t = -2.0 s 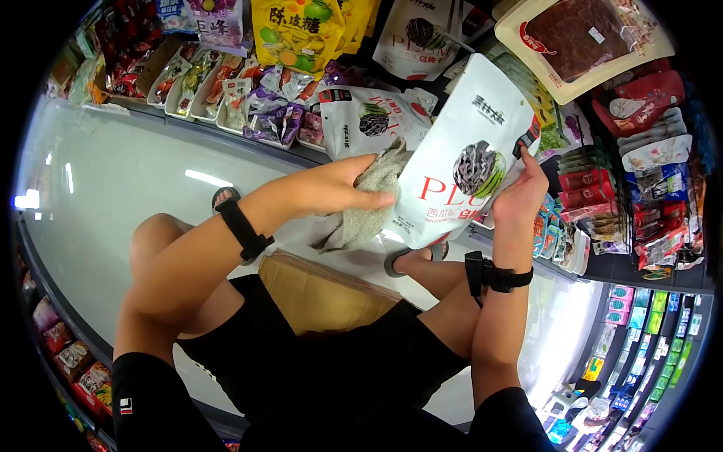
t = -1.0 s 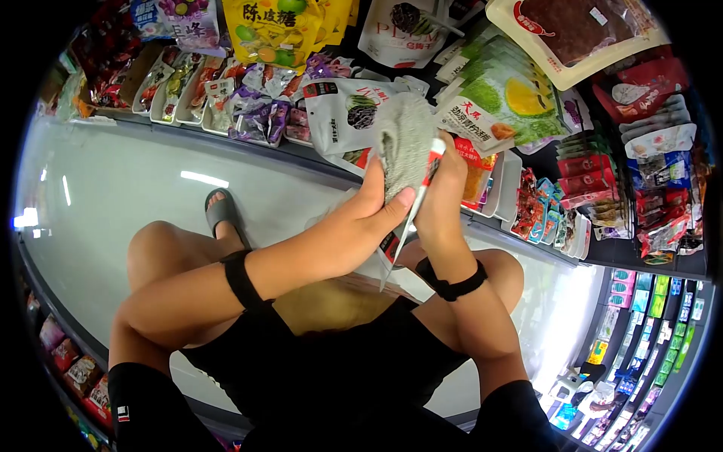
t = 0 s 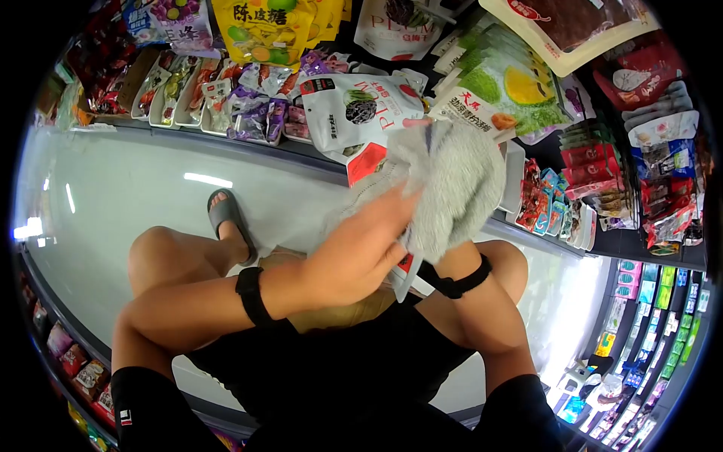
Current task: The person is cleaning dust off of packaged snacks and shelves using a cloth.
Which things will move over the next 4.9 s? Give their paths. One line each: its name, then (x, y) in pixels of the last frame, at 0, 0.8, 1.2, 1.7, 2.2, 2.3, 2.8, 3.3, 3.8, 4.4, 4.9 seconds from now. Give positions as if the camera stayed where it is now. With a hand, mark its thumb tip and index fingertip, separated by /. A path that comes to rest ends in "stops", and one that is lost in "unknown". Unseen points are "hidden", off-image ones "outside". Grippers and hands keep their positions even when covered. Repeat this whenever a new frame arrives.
gray cleaning cloth: (450, 183) (417, 181) (427, 186) (403, 152) (431, 222) (415, 222) (370, 165) (355, 139) (374, 151) (360, 167) (361, 178)
white dried plum pouch: (384, 169) (459, 198) (472, 191) (450, 199) (443, 174) (442, 180) (441, 196) (437, 207) (433, 225) (423, 235) (435, 246)
left hand: (400, 251)/(431, 200) (383, 220)/(403, 190) (385, 216)/(409, 187) (385, 196)/(395, 170) (379, 260)/(411, 231) (369, 251)/(394, 226) (345, 176)/(358, 153) (336, 154)/(348, 134) (371, 166)/(361, 139) (359, 173)/(345, 164) (369, 182)/(357, 170)
right hand: (435, 149)/(421, 130) (510, 144)/(498, 153) (508, 148)/(493, 157) (505, 148)/(487, 163) (516, 149)/(496, 158) (511, 151)/(495, 160) (493, 165)/(484, 178) (492, 181)/(476, 196) (499, 177)/(479, 194) (509, 187)/(472, 202) (513, 193)/(481, 209)

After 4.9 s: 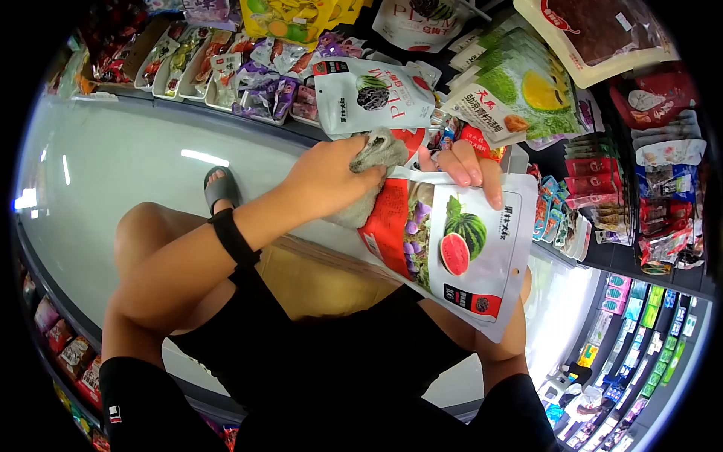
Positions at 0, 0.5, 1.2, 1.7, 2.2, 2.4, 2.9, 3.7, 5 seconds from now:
gray cleaning cloth: (375, 164) (348, 187) (380, 123) (442, 173) (430, 205) (430, 202) (428, 196) (380, 95) (406, 134)
white dried plum pouch: (447, 240) (449, 243) (452, 227) (446, 225) (466, 190) (464, 181) (467, 175) (424, 144) (416, 98)
left hand: (383, 169)/(370, 156) (351, 178)/(339, 164) (372, 131)/(374, 107) (434, 194)/(444, 159) (405, 260)/(429, 185) (406, 248)/(429, 180) (409, 243)/(436, 181) (400, 115)/(400, 81) (421, 176)/(439, 110)
right hand: (529, 195)/(497, 207) (525, 192)/(524, 210) (530, 188)/(526, 206) (504, 156)/(480, 163) (523, 163)/(505, 169) (515, 162)/(504, 164) (514, 163)/(512, 167) (503, 144)/(500, 125) (456, 126)/(437, 120)

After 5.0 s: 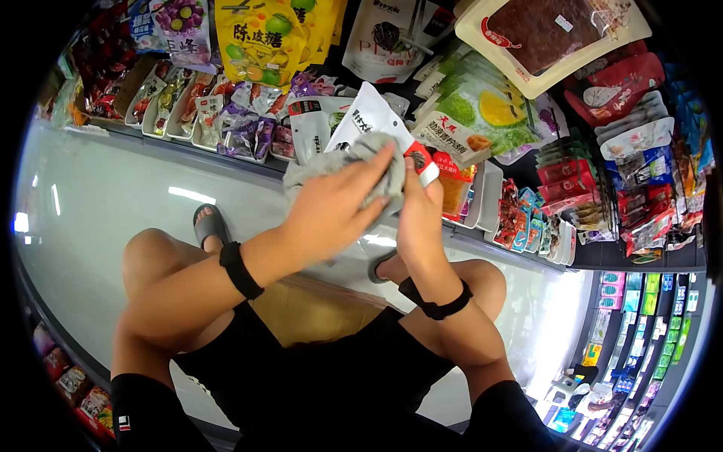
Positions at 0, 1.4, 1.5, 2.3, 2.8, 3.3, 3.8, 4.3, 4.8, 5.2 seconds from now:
gray cleaning cloth: (364, 167) (326, 102) (325, 102) (326, 128) (304, 143) (296, 130) (288, 104) (331, 124) (288, 156) (294, 151)
white dried plum pouch: (373, 133) (320, 244) (316, 247) (311, 239) (328, 236) (323, 236) (300, 247) (300, 222) (313, 230) (346, 192)
left hand: (381, 202)/(390, 142) (307, 127)/(335, 88) (308, 126)/(335, 86) (316, 112)/(343, 83) (305, 90)/(329, 66) (282, 61)/(301, 32) (270, 52)/(297, 30) (306, 98)/(341, 80) (276, 94)/(283, 85) (317, 171)/(339, 143)
right hand: (409, 155)/(393, 151) (328, 193)/(326, 167) (318, 206)/(319, 167) (337, 239)/(306, 230) (354, 244)/(330, 236) (361, 249)/(343, 245) (347, 255)/(323, 251) (339, 226)/(314, 216) (369, 214)/(351, 206) (415, 204)/(402, 188)

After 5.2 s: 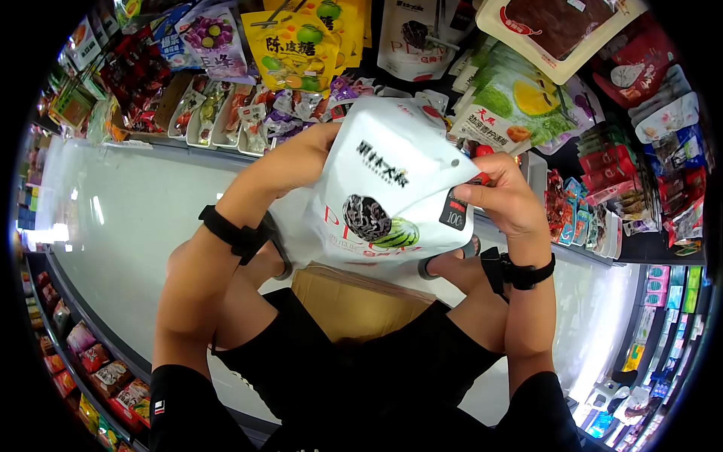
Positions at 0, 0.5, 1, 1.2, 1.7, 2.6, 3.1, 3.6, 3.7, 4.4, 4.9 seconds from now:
gray cleaning cloth: (339, 151) (345, 145) (351, 139) (356, 117) (424, 162) (389, 175) (383, 109) (388, 106) (395, 115) (365, 151) (370, 159)
white dried plum pouch: (390, 186) (405, 216) (423, 184) (442, 181) (435, 113) (435, 158) (433, 147) (416, 170) (421, 181) (420, 171) (416, 156)
left hand: (361, 169)/(380, 141) (374, 215)/(394, 193) (354, 124)/(367, 119) (354, 108)/(361, 105) (409, 217)/(415, 181) (397, 183)/(406, 182) (387, 123)/(396, 114) (394, 135)/(401, 125) (397, 146)/(402, 132) (374, 160)/(384, 155) (379, 171)/(388, 171)
right hand: (456, 195)/(443, 181) (474, 201)/(461, 185) (477, 180)/(464, 165) (458, 175)/(446, 162) (453, 160)/(439, 147) (463, 147)/(452, 128) (449, 153)/(439, 141) (435, 173)/(428, 151) (438, 168)/(430, 144) (461, 163)/(456, 118) (429, 156)/(428, 137)

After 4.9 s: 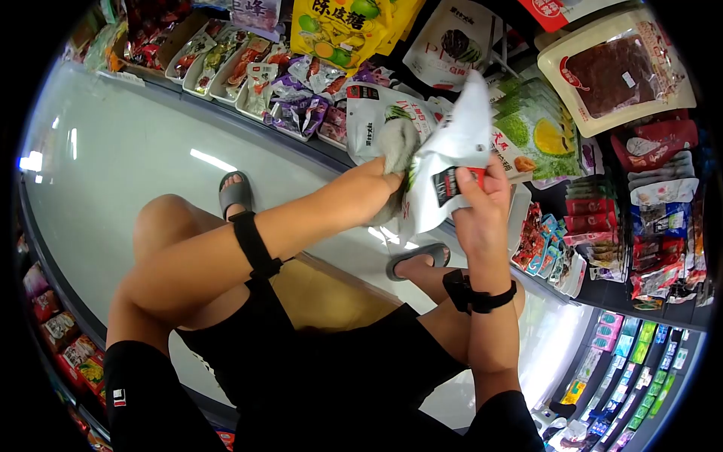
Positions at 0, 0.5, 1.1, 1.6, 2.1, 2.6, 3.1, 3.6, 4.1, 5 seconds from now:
gray cleaning cloth: (394, 153) (380, 215) (374, 205) (385, 210) (386, 238) (350, 191) (339, 150) (338, 135) (334, 141) (345, 144)
white dried plum pouch: (450, 164) (399, 132) (506, 167) (511, 182) (514, 160) (468, 133) (471, 146) (485, 138) (460, 114) (431, 85)
left hand: (404, 167)/(406, 169) (374, 186)/(382, 199) (378, 172)/(394, 180) (393, 190)/(403, 202) (396, 211)/(405, 223) (341, 161)/(356, 169) (327, 125)/(342, 135) (319, 109)/(332, 116) (323, 114)/(332, 122) (333, 121)/(341, 131)
right hand: (463, 167)/(466, 149) (495, 179)/(495, 152) (527, 192)/(521, 156) (543, 184)/(549, 166) (529, 166)/(534, 145) (515, 159)/(518, 139) (516, 175)/(514, 151) (496, 145)/(497, 123) (473, 138)/(483, 123) (454, 127)/(449, 121)

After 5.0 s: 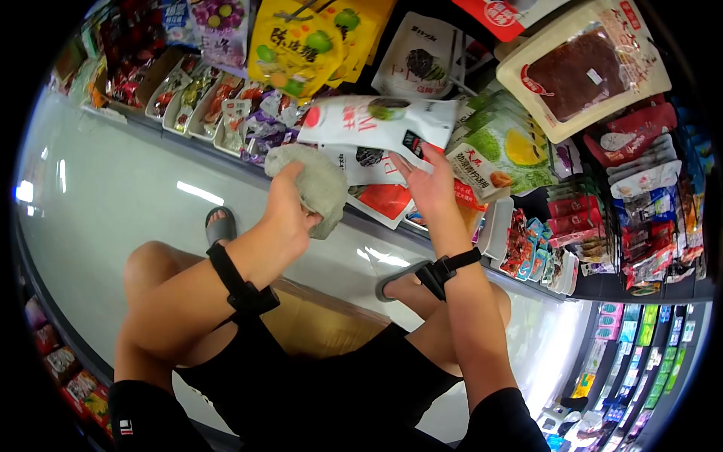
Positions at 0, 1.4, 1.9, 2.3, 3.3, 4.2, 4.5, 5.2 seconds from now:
gray cleaning cloth: (313, 183) (318, 168) (322, 169) (323, 168) (335, 179) (343, 141) (384, 183) (392, 194)
white dried plum pouch: (378, 122) (345, 117) stops
white dried plum pouch: (420, 62) (411, 63) (414, 59) (414, 88) (423, 154) (381, 187) (339, 166) (372, 257)
left hand: (298, 163)/(309, 170) (314, 153)/(328, 163) (316, 156)/(328, 165) (318, 149)/(330, 159) (327, 140)/(346, 149) (354, 167)/(347, 152) (389, 202)/(382, 178) (396, 205)/(396, 192)
right hand: (419, 151)/(414, 145) (434, 64)/(450, 64) (427, 70)/(445, 83) (440, 92)/(443, 93) (451, 159)/(448, 149) (370, 205)/(371, 196) (359, 229)/(353, 214) (365, 244)/(355, 230)

